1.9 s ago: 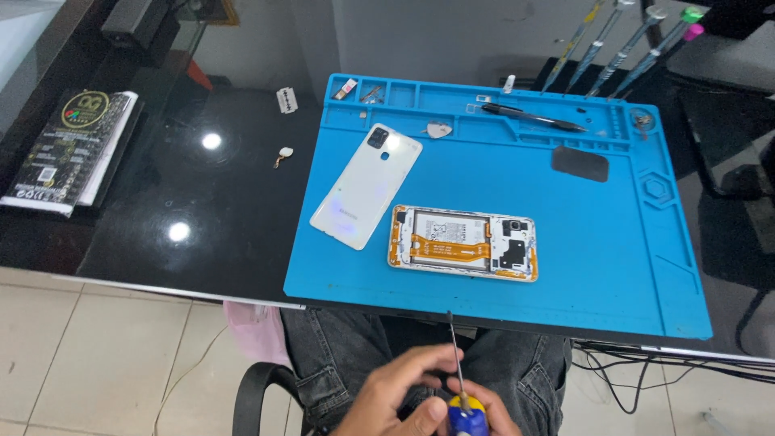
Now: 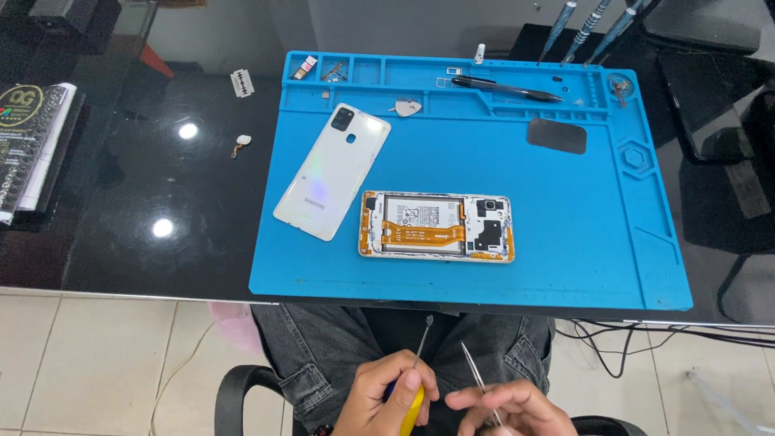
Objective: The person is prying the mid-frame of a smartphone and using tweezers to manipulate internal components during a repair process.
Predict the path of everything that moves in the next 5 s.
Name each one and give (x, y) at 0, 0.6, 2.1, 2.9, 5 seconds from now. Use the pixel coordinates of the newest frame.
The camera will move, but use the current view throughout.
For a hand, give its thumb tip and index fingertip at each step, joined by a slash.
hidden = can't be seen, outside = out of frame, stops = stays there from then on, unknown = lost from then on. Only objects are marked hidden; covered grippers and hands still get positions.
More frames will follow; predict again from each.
blue and yellow electric glue remover tool: (411, 406) (416, 395) (400, 395) (358, 372) hidden
metal tweezers with yellow grip: (482, 388) (488, 379) (462, 389) (517, 406) hidden
left hand: (419, 372)/(432, 394) (439, 379)/(447, 405) (437, 381)/(443, 375) (381, 362)/(380, 374) unknown
right hand: (486, 435)/(482, 408) (487, 386)/(484, 364) (476, 399)/(475, 388) (513, 421)/(516, 394) unknown

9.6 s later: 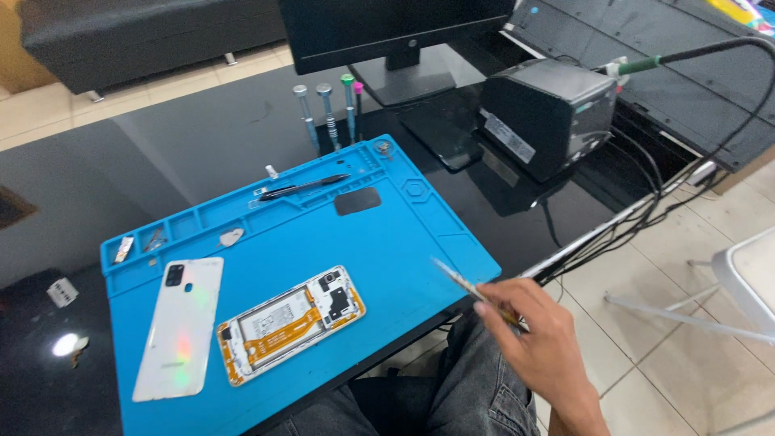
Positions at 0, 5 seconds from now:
metal tweezers with yellow grip: (487, 300) (418, 262)
opened smartphone with exposed battery: (291, 326) (359, 313)
left hand: (105, 409)/(100, 395) (327, 413)/(310, 378)

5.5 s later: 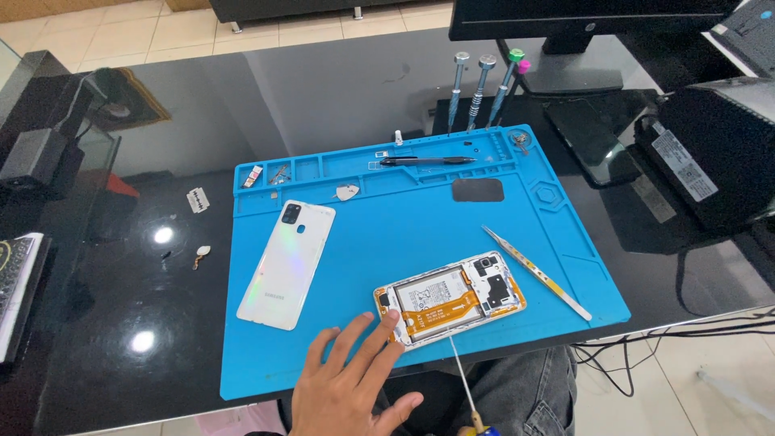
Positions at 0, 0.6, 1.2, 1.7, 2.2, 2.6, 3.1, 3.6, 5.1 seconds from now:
blue and yellow electric glue remover tool: hidden (581, 391) (633, 236) (613, 229) (627, 238) (628, 247) stops
metal tweezers with yellow grip: (539, 275) (539, 275) (539, 275) (539, 275) (539, 275) (539, 275) (539, 275) (539, 275) (582, 364)
opened smartphone with exposed battery: (449, 300) (441, 294) (433, 298) (422, 296) (421, 286) (404, 287) (401, 301) (428, 303) (433, 303)
left hand: (421, 396)/(401, 345) (398, 351)/(391, 341) (397, 356)/(378, 327) (380, 346)/(370, 323) (382, 347)/(371, 315) (370, 344)/(359, 317) (352, 362)/(354, 335) (391, 375)/(380, 345) (426, 355)/(383, 295)

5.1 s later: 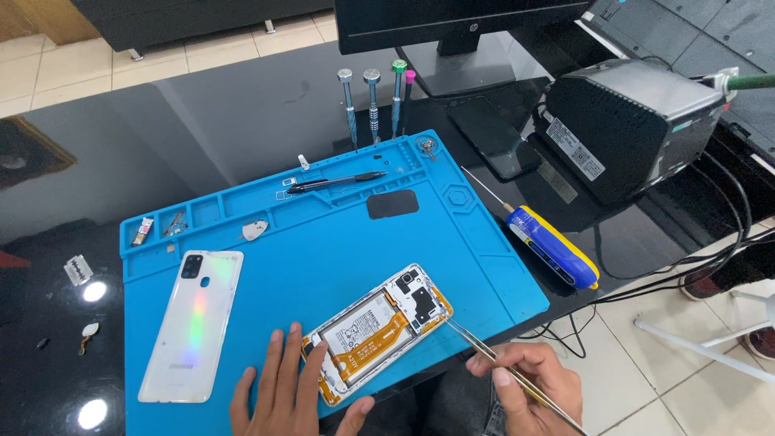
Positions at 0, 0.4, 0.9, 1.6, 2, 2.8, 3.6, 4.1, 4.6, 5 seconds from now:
metal tweezers with yellow grip: (518, 378) (504, 370) (507, 371) (494, 377) (515, 372) (495, 374) (500, 376) (498, 392) (489, 381) (472, 387)
opened smartphone with exposed battery: (377, 333) (377, 335) (376, 337) (376, 335) (376, 336) (378, 336) (377, 329) (361, 323) (349, 323) (350, 323)
left hand: (371, 399)/(316, 344) (365, 393)/(317, 345) (361, 391)/(321, 346) (360, 393)/(324, 345) (361, 395)/(323, 345) (361, 394)/(323, 349) (356, 398)/(325, 348) (372, 380)/(374, 304) (391, 352)/(396, 314) (394, 354)/(396, 314)
right hand: (500, 366)/(497, 356) (486, 355)/(478, 337) (476, 354)/(472, 335) (464, 353)/(472, 346) (465, 346)/(475, 334) (455, 350)/(463, 339) (469, 338)/(472, 340) (469, 371)/(446, 350) (450, 360)/(436, 356) (448, 366)/(436, 362)

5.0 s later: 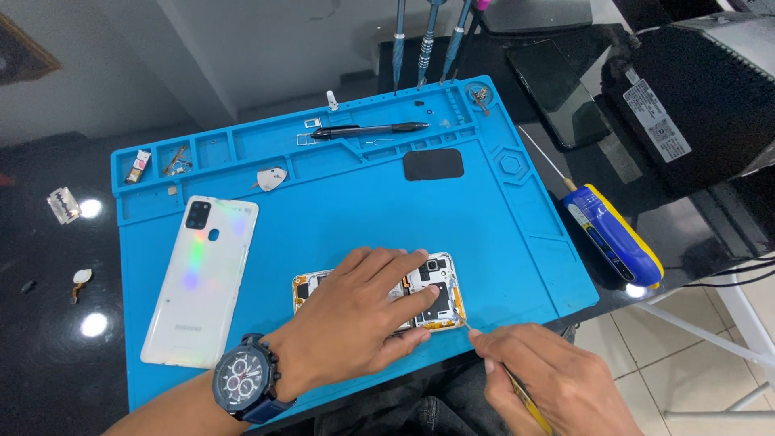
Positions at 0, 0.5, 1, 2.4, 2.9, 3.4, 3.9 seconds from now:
metal tweezers with yellow grip: (516, 386) (473, 383) (495, 388) (505, 385) (495, 387) (545, 371) (554, 371)
right hand: (489, 360)/(476, 354) (469, 368)/(457, 348) (480, 364)/(472, 357) (483, 360)/(485, 346) (477, 356)/(482, 365) (492, 338)/(487, 340) (498, 341)/(493, 333)

